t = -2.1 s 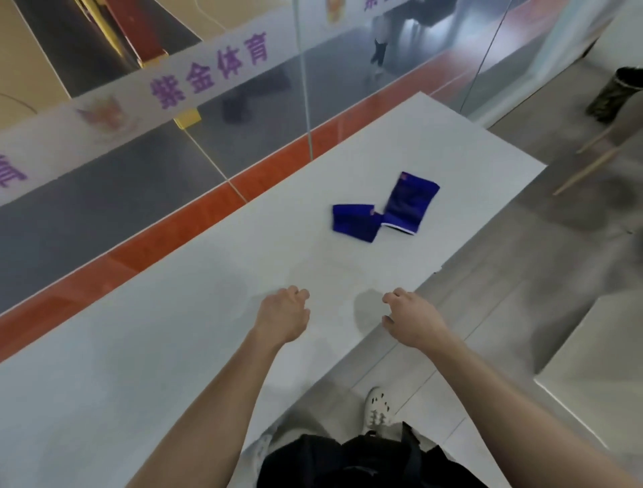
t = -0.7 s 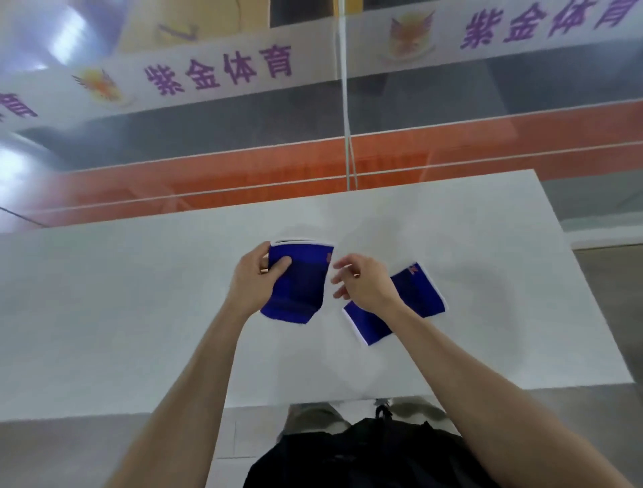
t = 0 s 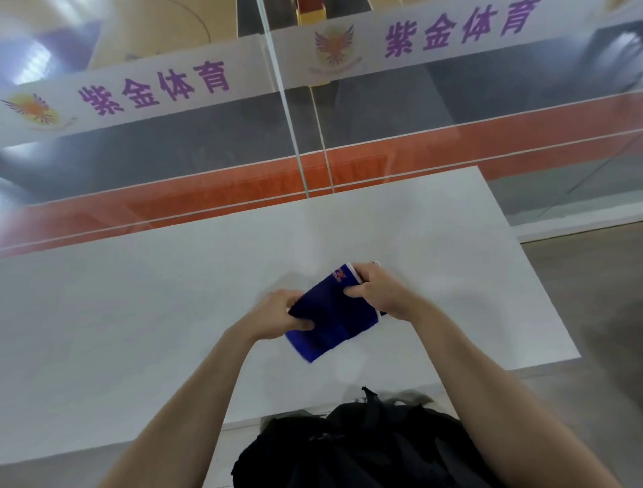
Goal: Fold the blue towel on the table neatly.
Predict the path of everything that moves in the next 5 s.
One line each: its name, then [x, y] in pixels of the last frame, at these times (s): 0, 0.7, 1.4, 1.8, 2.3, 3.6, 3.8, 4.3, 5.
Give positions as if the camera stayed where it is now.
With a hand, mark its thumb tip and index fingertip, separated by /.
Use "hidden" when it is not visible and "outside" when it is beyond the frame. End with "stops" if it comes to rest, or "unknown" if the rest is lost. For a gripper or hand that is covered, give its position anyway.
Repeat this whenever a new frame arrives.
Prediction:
blue cloth with white trim: [333, 313] [352, 303] [356, 306] [355, 313] [324, 291] [83, 357] [44, 383] outside outside
left hand: [311, 327]/[315, 313] [321, 312]/[317, 310] [333, 310]/[313, 292] [349, 317]/[341, 310] [311, 292]/[306, 289] [65, 350]/[78, 329] [22, 360]/[46, 339] outside outside
right hand: [349, 291]/[343, 288] [389, 294]/[390, 292] [387, 298]/[400, 289] [388, 302]/[392, 300] [358, 278]/[361, 269] [73, 355]/[102, 336] [55, 366]/[68, 354] outside outside

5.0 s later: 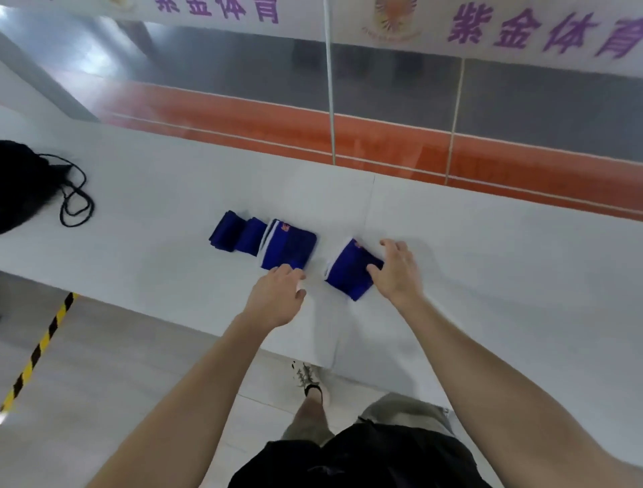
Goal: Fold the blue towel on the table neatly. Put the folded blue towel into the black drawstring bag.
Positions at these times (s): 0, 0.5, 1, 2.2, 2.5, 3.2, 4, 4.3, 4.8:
blue cloth with white trim: [353, 269] [344, 264] [334, 250] hidden hidden hidden [329, 256] stops
black drawstring bag: [20, 184] [20, 184] [20, 184] [20, 184] [20, 184] [4, 203] [117, 210] [140, 224] [126, 221]
left hand: [302, 287]/[301, 273] [291, 289]/[296, 252] [280, 269]/[286, 254] outside outside outside [72, 226]/[74, 223] [98, 242]/[99, 241] [153, 204]/[152, 209]
right hand: [372, 267]/[382, 244] [316, 288]/[332, 256] [314, 276]/[325, 261] [36, 220]/[54, 211] outside [34, 169]/[34, 171] [153, 179]/[161, 175] [178, 176]/[184, 184] [243, 211]/[245, 211]

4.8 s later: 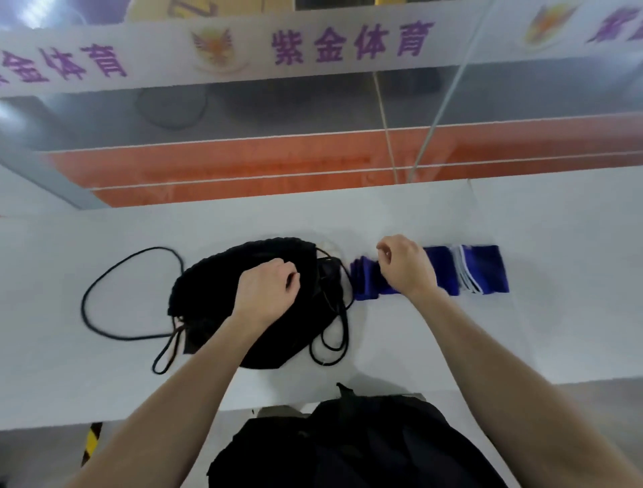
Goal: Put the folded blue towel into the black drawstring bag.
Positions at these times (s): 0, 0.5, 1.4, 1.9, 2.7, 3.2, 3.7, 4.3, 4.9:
small folded blue cloth: [365, 279] [364, 284] [254, 255] [239, 258] [186, 279] [186, 272] [258, 290] [237, 277] [229, 263]
small folded blue cloth: [385, 280] [385, 280] [383, 287] [388, 261] [279, 268] [272, 261] [262, 257] stops
left hand: [296, 273]/[291, 280] [371, 279]/[348, 268] [255, 254]/[243, 260] [233, 247]/[222, 246] [197, 265]/[191, 258] [198, 256]/[189, 248] [229, 263]/[236, 263] [201, 287]/[229, 245] [191, 286]/[221, 242]
right hand: [386, 251]/[382, 250] [424, 294]/[417, 277] [386, 297]/[390, 280] [379, 261]/[401, 262] [270, 280]/[288, 272] [265, 284]/[268, 277] [254, 292]/[267, 293] [237, 283]/[254, 284] [223, 293]/[230, 274]

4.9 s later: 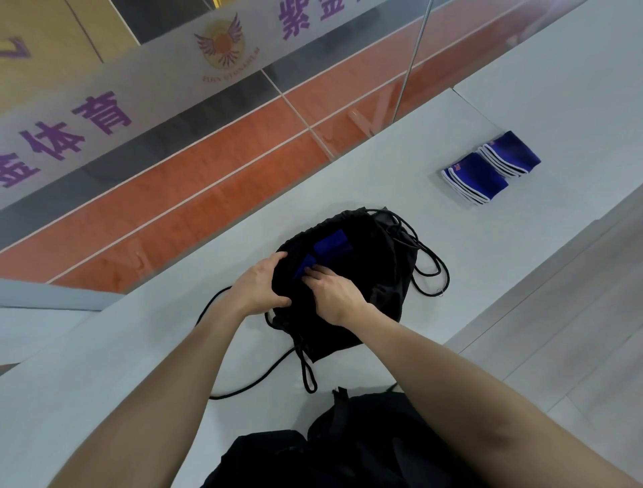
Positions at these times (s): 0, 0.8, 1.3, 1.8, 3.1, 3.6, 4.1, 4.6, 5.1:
blue cloth with white trim: [510, 154] [510, 154] [510, 154] [500, 161] [485, 172] [425, 164] [381, 209] [343, 279] [345, 289]
folded blue cloth with white stripes: [474, 178] [474, 178] [470, 179] [457, 192] [474, 183] [428, 179] [381, 225] [349, 290] [353, 296]
left hand: [291, 304]/[286, 252] [401, 226]/[395, 214] [476, 180]/[431, 194] [454, 199]/[441, 196] [491, 184]/[473, 185] [417, 182]/[410, 174] [313, 292]/[310, 293] [349, 318]/[303, 256] [339, 284]/[334, 279]
right hand: [315, 296]/[306, 277] [483, 235]/[483, 244] [507, 180]/[499, 166] [490, 203]/[489, 172] [493, 185]/[488, 175] [434, 189]/[422, 181] [393, 224]/[390, 207] [356, 273]/[349, 266] [369, 275]/[372, 252]

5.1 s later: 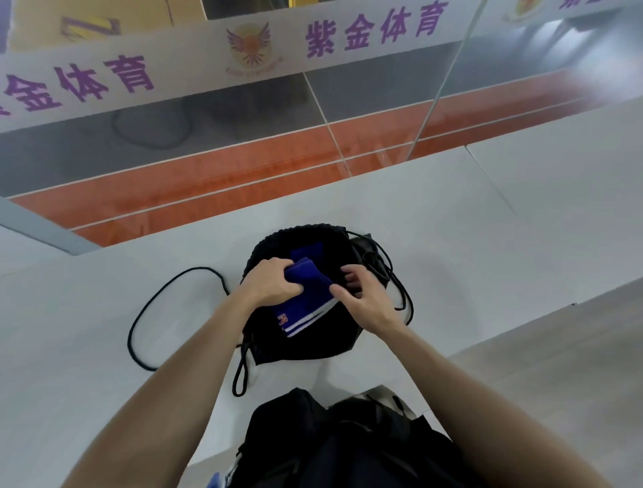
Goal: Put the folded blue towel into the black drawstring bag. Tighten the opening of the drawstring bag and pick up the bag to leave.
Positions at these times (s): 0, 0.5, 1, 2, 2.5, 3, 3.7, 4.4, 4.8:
blue cloth with white trim: [305, 297] [308, 295] [334, 292] [331, 316] [313, 302] [313, 302] hidden hidden hidden
black drawstring bag: [309, 295] [309, 297] [308, 305] [313, 310] [312, 312] [316, 309] [324, 297] [326, 298] [336, 264]
left hand: [300, 290]/[298, 284] [296, 287]/[298, 279] [326, 296]/[319, 264] [326, 338]/[336, 299] [279, 321]/[232, 300] [260, 320]/[256, 340] [141, 310]/[142, 354] [252, 270]/[261, 288] [202, 203]/[199, 245]
right hand: [331, 289]/[343, 270] [358, 301]/[361, 302] [366, 299]/[364, 312] [380, 303]/[393, 314] [370, 290]/[368, 282] [367, 262]/[363, 256] [442, 191]/[447, 213] [370, 222]/[391, 238] [422, 163]/[442, 201]

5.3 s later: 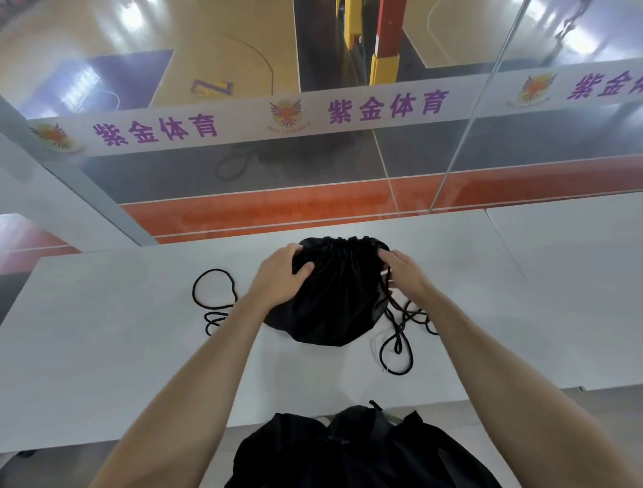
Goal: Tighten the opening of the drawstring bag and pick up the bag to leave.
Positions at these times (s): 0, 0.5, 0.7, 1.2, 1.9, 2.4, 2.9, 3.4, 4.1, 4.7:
black drawstring bag: [332, 292] [332, 286] [335, 278] [354, 296] outside hidden hidden hidden hidden hidden
left hand: [310, 264]/[304, 253] [326, 225]/[297, 244] [296, 220]/[271, 242] [365, 271]/[369, 259] outside unknown
right hand: [376, 252]/[375, 271] [357, 234]/[381, 256] [389, 222]/[417, 242] [408, 253]/[424, 275] outside unknown

